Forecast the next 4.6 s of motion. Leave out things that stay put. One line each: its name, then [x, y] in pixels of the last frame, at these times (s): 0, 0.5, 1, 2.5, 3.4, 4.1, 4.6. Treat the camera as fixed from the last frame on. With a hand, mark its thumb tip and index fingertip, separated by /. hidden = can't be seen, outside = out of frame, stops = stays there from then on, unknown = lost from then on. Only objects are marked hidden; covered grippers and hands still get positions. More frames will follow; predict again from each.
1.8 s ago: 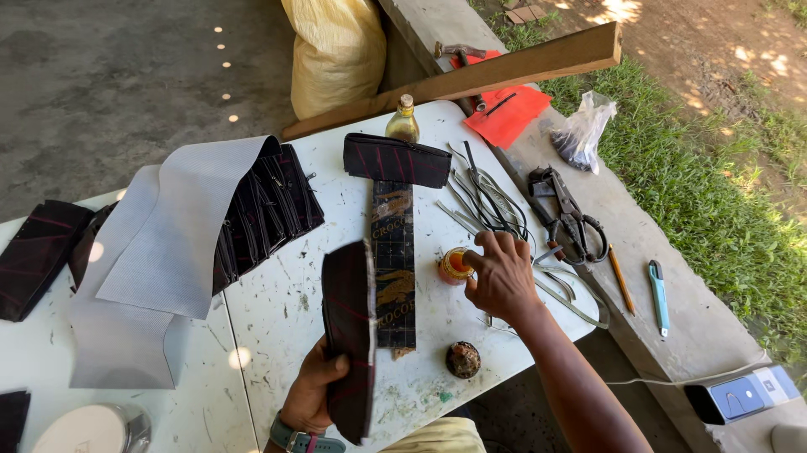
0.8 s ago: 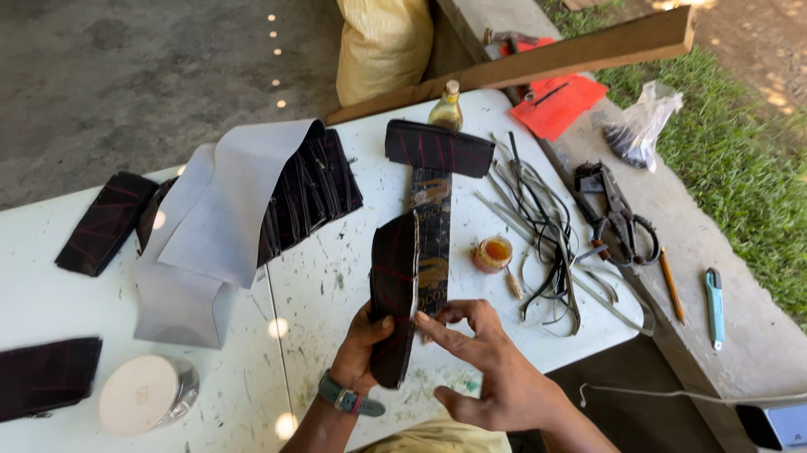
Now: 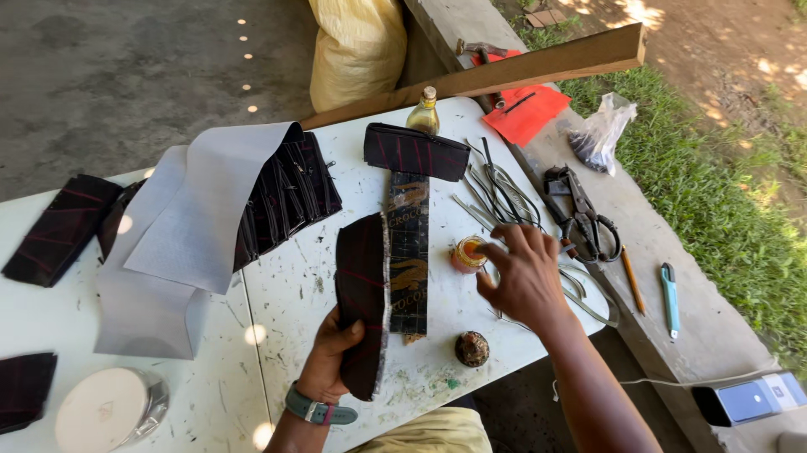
black leather pouch with red stitching: [362, 303] [346, 299] [369, 299] [383, 309] [386, 317] [333, 297] [356, 275]
left hand: [361, 326]/[371, 298] [343, 319]/[351, 295] [366, 315]/[373, 286] [374, 326]/[388, 295] [377, 336]/[389, 308] [339, 328]/[341, 291] [362, 295]/[363, 272]
right hand: [477, 277]/[474, 251] [463, 316]/[440, 268] [478, 274]/[475, 257] [443, 341]/[417, 300] [438, 346]/[405, 308] [468, 269]/[472, 245] [485, 285]/[486, 259]

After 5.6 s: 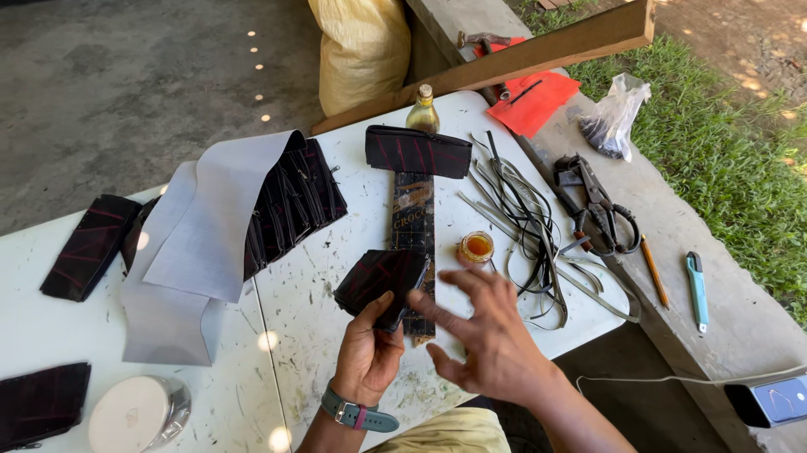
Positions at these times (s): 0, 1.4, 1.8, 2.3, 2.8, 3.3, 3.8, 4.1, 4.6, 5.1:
black leather pouch with red stitching: [381, 286] [376, 291] [373, 291] [373, 295] [375, 305] [343, 302] [353, 384] [317, 399] [317, 418] [311, 419]
left hand: [379, 300]/[382, 300] [377, 302]/[380, 297] [376, 298]/[378, 301] [377, 307]/[379, 309] [374, 322]/[377, 313] [344, 325]/[350, 304] [306, 395]/[345, 383] [274, 393]/[306, 400] [285, 401]/[319, 413] [295, 399]/[328, 411]
right hand: [431, 358]/[411, 309] [431, 345]/[400, 306] [429, 360]/[395, 341] [435, 361]/[404, 337] [452, 315]/[440, 271] [481, 285]/[481, 252] [480, 284]/[485, 262] [485, 313]/[484, 284] [473, 405]/[426, 354] [462, 417]/[428, 364]

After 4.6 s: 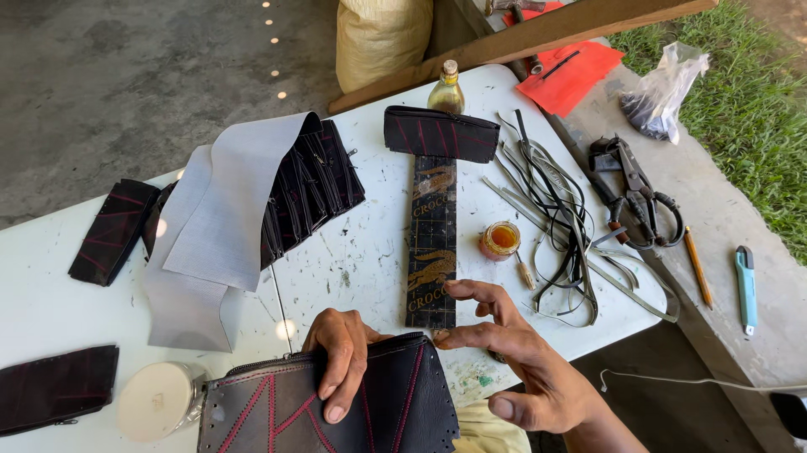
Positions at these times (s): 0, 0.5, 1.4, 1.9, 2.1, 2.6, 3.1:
black leather pouch with red stitching: [328, 406] [322, 407] [300, 403] [337, 376] [383, 348] [403, 356] [408, 363]
left hand: [295, 389]/[330, 402] [306, 387]/[340, 400] [317, 389]/[349, 395] [323, 393]/[336, 365] [382, 399]/[380, 373] [391, 390]/[395, 376] [399, 406]/[400, 387]
right hand: [490, 405]/[441, 345] [478, 415]/[443, 357] [465, 449]/[438, 401] [510, 264]/[512, 240] [511, 263]/[503, 238] [496, 315]/[456, 269] [459, 335]/[418, 273]

